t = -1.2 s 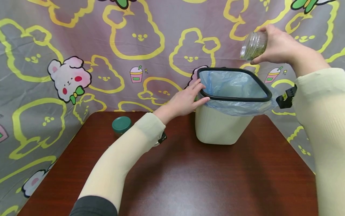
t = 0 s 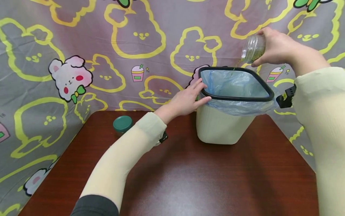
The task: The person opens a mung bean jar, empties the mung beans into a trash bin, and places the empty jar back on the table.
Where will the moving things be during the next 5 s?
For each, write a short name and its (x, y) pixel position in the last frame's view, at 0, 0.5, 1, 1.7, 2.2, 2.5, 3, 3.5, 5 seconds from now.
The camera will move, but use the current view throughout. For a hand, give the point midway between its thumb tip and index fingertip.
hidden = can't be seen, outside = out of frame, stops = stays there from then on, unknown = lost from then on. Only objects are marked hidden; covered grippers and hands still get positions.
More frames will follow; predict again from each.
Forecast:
clear ribbed jar: (255, 49) (257, 39) (253, 48) (254, 48) (255, 47) (254, 48) (256, 48) (256, 43) (253, 51)
right hand: (257, 48) (259, 40) (255, 49) (257, 49) (257, 48) (257, 49) (259, 49) (258, 43) (255, 51)

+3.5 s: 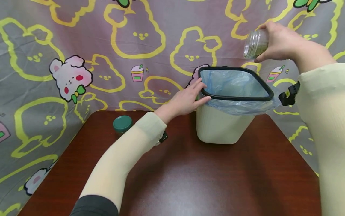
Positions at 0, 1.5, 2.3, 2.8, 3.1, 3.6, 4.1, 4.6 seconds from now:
clear ribbed jar: (258, 44) (254, 53) (255, 49) stops
right hand: (259, 44) (256, 52) stops

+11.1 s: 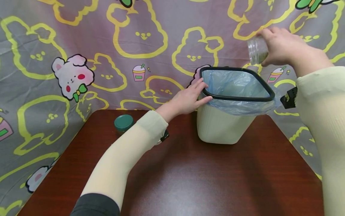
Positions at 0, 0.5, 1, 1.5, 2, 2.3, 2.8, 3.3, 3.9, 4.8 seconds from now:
right hand: (261, 49) (262, 48) (261, 51) (262, 49) (261, 48) (261, 46) (261, 47) (261, 46) (263, 44) (263, 41)

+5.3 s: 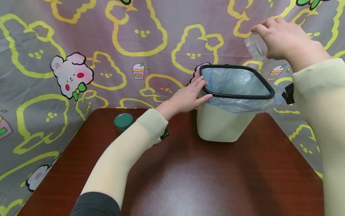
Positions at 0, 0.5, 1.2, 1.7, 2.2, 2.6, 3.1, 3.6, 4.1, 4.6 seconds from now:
clear ribbed jar: (258, 44) (255, 49) (255, 41) (254, 46) (254, 49) (254, 53) (251, 52) (253, 48) (251, 48) (250, 51)
right hand: (263, 41) (259, 41) (259, 33) (259, 37) (260, 40) (257, 45) (255, 45) (257, 40) (256, 42) (253, 44)

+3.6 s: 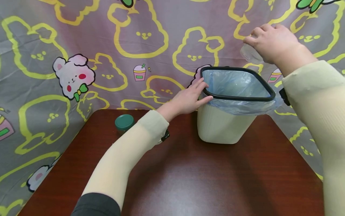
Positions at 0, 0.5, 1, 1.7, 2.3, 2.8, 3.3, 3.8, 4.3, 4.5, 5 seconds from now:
left hand: (210, 93) (210, 93) (210, 93) (210, 93) (210, 93) (210, 93) (210, 92) (210, 93) (210, 93) (209, 92) (186, 98)
right hand: (258, 42) (256, 44) (254, 46) (256, 46) (255, 49) (258, 46) (257, 45) (257, 46) (258, 45) (258, 45) (260, 43)

